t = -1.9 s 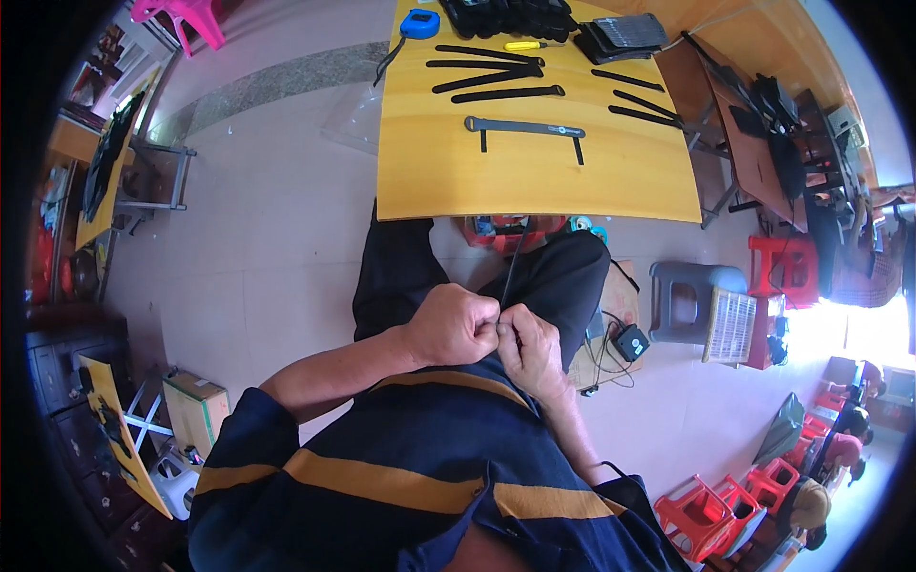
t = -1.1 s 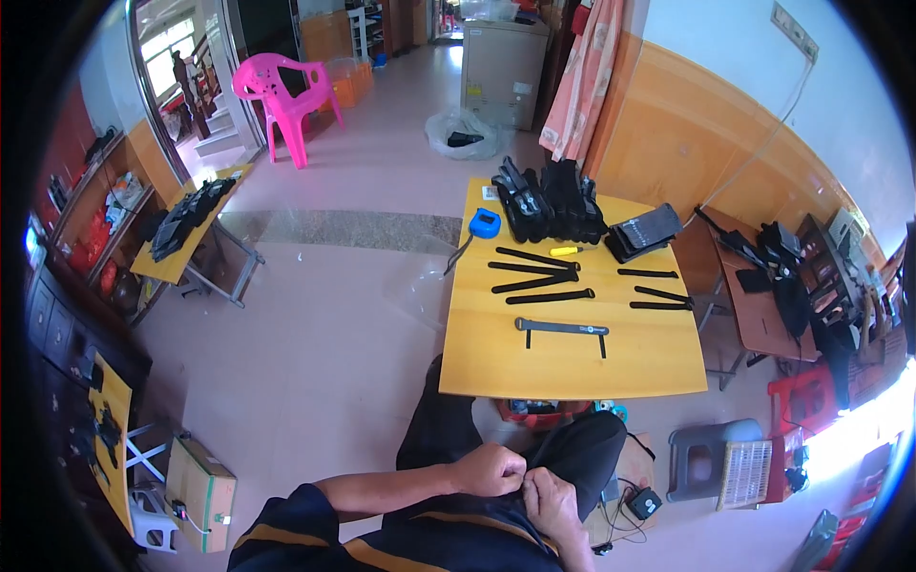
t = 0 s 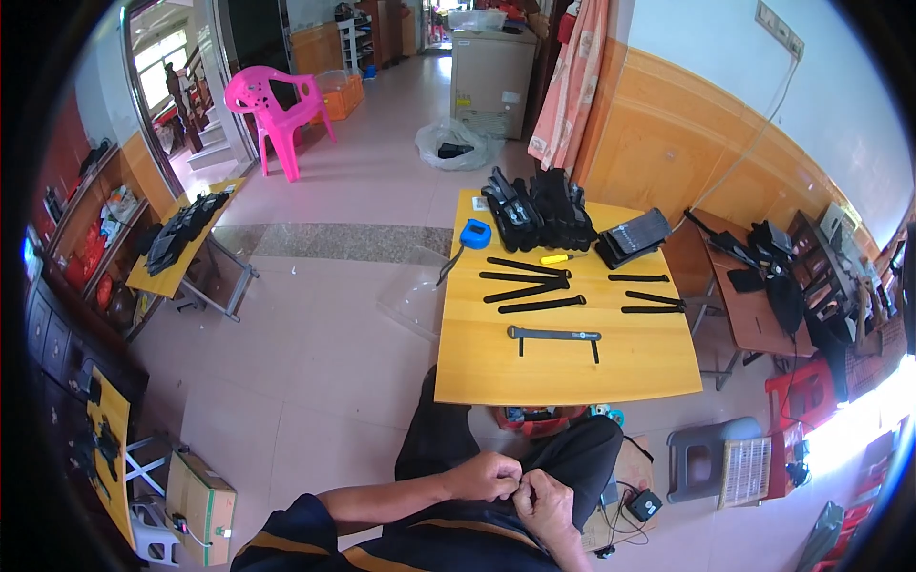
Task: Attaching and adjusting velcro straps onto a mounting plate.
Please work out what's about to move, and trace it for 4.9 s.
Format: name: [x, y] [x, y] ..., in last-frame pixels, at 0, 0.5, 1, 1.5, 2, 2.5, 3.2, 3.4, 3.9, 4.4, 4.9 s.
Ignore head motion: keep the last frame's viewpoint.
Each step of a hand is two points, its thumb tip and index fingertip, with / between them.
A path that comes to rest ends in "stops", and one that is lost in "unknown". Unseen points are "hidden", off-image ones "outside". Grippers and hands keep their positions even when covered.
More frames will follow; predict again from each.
black velcro strap with buckle: hidden hidden hidden hidden [519, 443] [533, 485] [665, 434] [704, 398] [677, 341] [651, 342] [650, 332]
black velcro strap with buckle: hidden hidden hidden hidden hidden [504, 473] [399, 369] [339, 368] [391, 380] [402, 391] [422, 399]
left hand: [516, 485]/[509, 489] [515, 484]/[506, 484] [516, 478]/[509, 481] [520, 475]/[508, 477] [515, 482]/[504, 483] [493, 470]/[492, 471] [331, 373]/[326, 380] [306, 367]/[301, 374] [347, 379]/[341, 386] [364, 392]/[358, 398] [388, 396]/[381, 403]
right hand: [524, 484]/[527, 486] [519, 481]/[525, 486] [522, 476]/[527, 481] [527, 476]/[528, 482] [519, 478]/[520, 485] [544, 492]/[546, 499] [703, 440]/[700, 455] [727, 410]/[725, 426] [641, 348]/[646, 350] [650, 338]/[661, 334] [648, 337]/[672, 328]

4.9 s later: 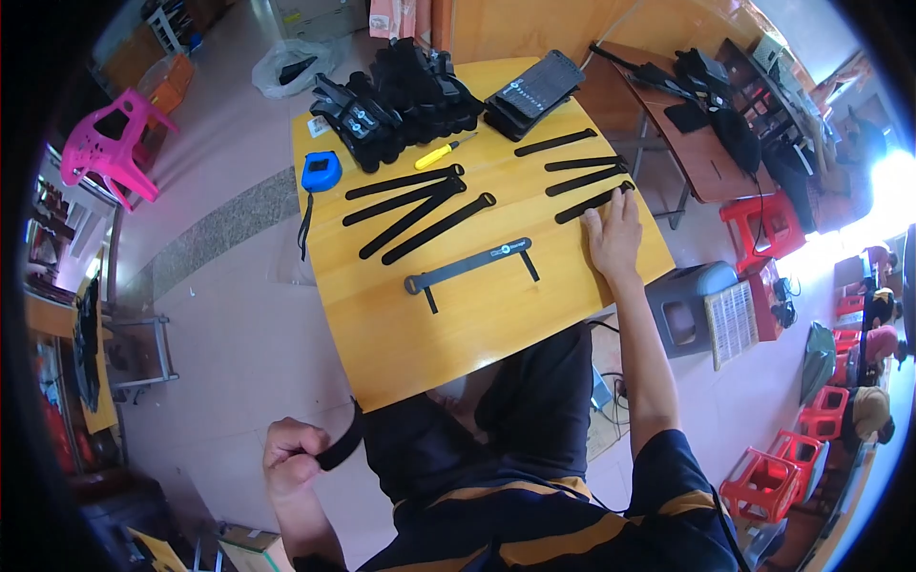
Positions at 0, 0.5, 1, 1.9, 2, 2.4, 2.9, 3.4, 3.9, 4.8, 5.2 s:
black velcro strap with buckle: [345, 445] [570, 340] [606, 245] [606, 220] stops
black velcro strap with white logo: [438, 227] [438, 227] [438, 227] [438, 227] [438, 227] [438, 227] [438, 227] [437, 220] [451, 228] [455, 324] [411, 336]
black velcro strap with buckle: [409, 219] [409, 219] [409, 219] [409, 219] [409, 219] [396, 227] [397, 214] [417, 196] [399, 186] [426, 218] [432, 212]
left hand: [311, 464]/[311, 463] [499, 358]/[517, 350] [559, 258]/[553, 265] [460, 245]/[450, 222] [445, 232]/[434, 212] [466, 216]/[457, 207] [456, 209]/[461, 201] [410, 229]/[427, 196] [416, 224]/[422, 192] [428, 213]/[449, 196] [426, 177]/[439, 169]
right hand: [590, 213]/[617, 194] [625, 327]/[567, 338] [635, 224]/[635, 234] [647, 216]/[649, 211] [595, 230]/[593, 223] [496, 290]/[501, 253] [504, 270]/[516, 235] [464, 216]/[463, 201] [501, 225]/[508, 216] [477, 303]/[476, 295] [431, 331]/[428, 325]

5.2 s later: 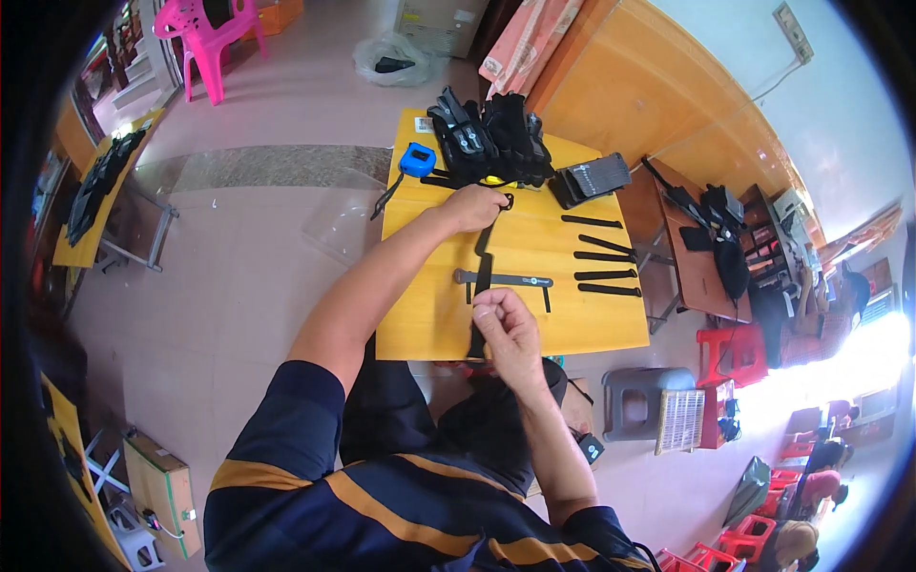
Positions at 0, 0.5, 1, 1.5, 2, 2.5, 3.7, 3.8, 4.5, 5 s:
black velcro strap with white logo: [481, 293] [486, 296] [664, 349] [692, 361] [689, 441] [666, 380] [549, 363] [545, 368] [519, 381] [513, 302]
black velcro strap with buckle: [488, 233] [487, 234] [604, 339] [569, 349] [453, 278] [479, 222] [490, 213] stops
black velcro strap with buckle: [444, 183] [465, 190] [463, 185] [480, 193] stops
left hand: [493, 205]/[503, 205] [482, 216]/[497, 208] [481, 210]/[502, 189] [557, 384]/[575, 352] [429, 277]/[435, 269] [457, 231]/[462, 208] [472, 360]/[469, 368] [472, 371]/[469, 379] [473, 354]/[469, 356] [446, 299]/[442, 304]
right hand: [476, 307]/[474, 303] [476, 314]/[474, 310] [674, 387]/[668, 385] [714, 387]/[706, 383] [696, 419]/[700, 412] [679, 411]/[672, 401] [577, 348]/[566, 342] [579, 345]/[566, 340] [497, 372]/[500, 381] [558, 310]/[557, 319]

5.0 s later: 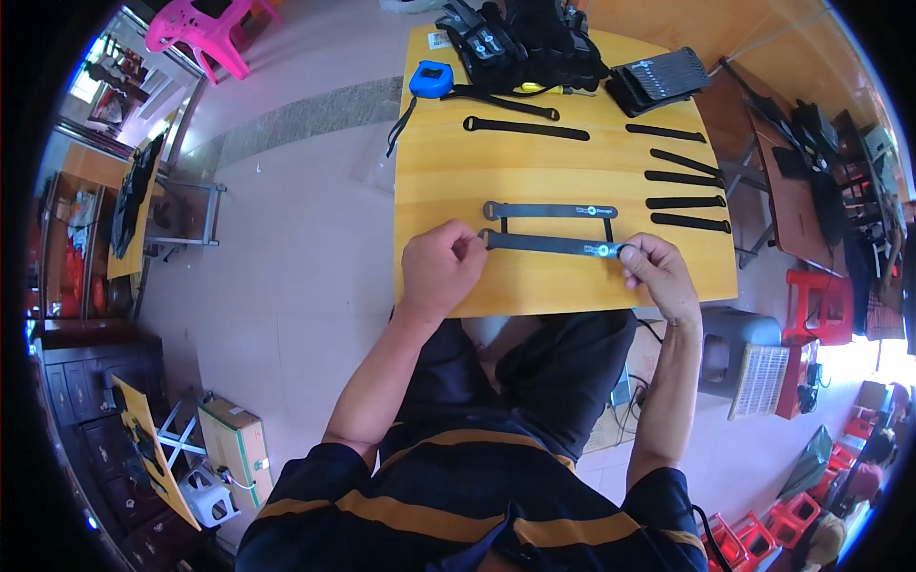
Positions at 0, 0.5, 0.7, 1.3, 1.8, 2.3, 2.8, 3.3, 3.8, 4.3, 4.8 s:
black velcro strap with white logo: [554, 245] [554, 226] [555, 220] [554, 220] [555, 220] [543, 211] [527, 211] [237, 307] [279, 307] [281, 321] [283, 337]
left hand: [477, 240]/[473, 246] [481, 226]/[477, 231] [485, 222]/[480, 229] [484, 224]/[479, 229] [485, 224]/[481, 229] [536, 222]/[536, 184] [517, 206]/[521, 202] [216, 311]/[219, 305] [250, 310]/[253, 306] [245, 326]/[249, 321] [249, 338]/[252, 334]
right hand: [622, 249]/[621, 260] [619, 224]/[618, 238] [620, 221]/[619, 234] [616, 218]/[617, 235] [619, 219]/[618, 234] [562, 200]/[563, 211] [559, 221]/[561, 212] [514, 244]/[535, 198] [467, 249]/[502, 199] unknown

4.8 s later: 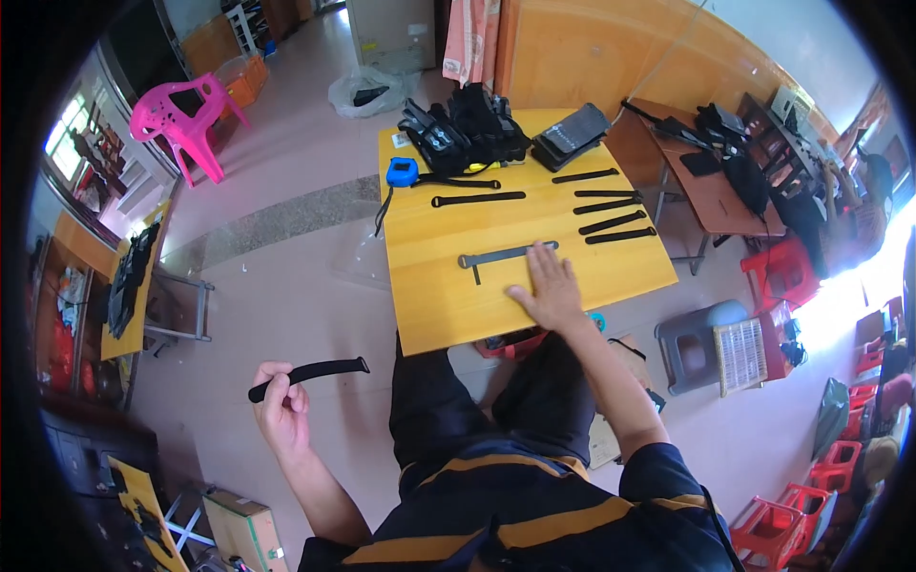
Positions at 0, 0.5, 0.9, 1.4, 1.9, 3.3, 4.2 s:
black velcro strap with white logo: [311, 372] [449, 337] [526, 294] [528, 273] [512, 265] stops
left hand: [280, 373]/[282, 370] [470, 331]/[468, 320] [487, 329]/[472, 302] [470, 292]/[473, 306] [458, 276]/[454, 286] stops
right hand: [510, 289]/[536, 249] [468, 356]/[461, 324] [532, 271]/[519, 262] [561, 255]/[549, 259] [564, 244]/[561, 255] [562, 252]/[564, 260] [562, 252]/[564, 260]

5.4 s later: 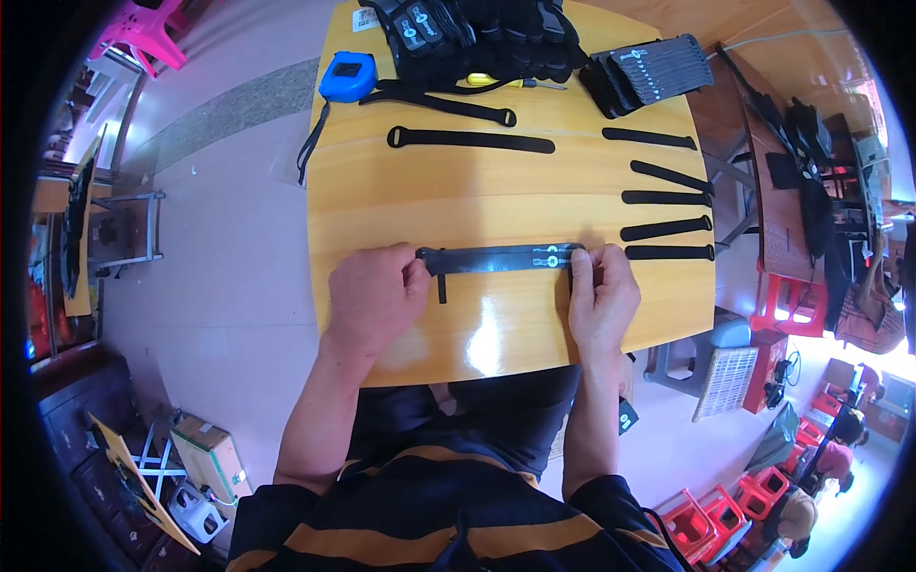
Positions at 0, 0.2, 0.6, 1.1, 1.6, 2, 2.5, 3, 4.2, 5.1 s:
black velcro strap with white logo: [501, 262] [503, 262] [507, 261] [518, 258] [497, 256] [513, 250] [490, 250] [473, 252] [488, 246] [458, 251]
left hand: [415, 266]/[405, 279] [418, 264]/[406, 278] [464, 277]/[463, 257] [502, 284]/[497, 254] [502, 274]/[494, 252] [487, 262]/[491, 232] [476, 267]/[485, 245] [450, 337]/[443, 254] [446, 326]/[441, 250] [433, 324]/[422, 248]
right hand: [582, 252]/[590, 270] [583, 252]/[591, 268] [574, 253]/[585, 246] [570, 256]/[578, 257] [492, 278]/[503, 283] [605, 244]/[609, 239] [497, 281]/[494, 261] [465, 329]/[488, 247] [493, 315]/[535, 244] [456, 313]/[491, 238]

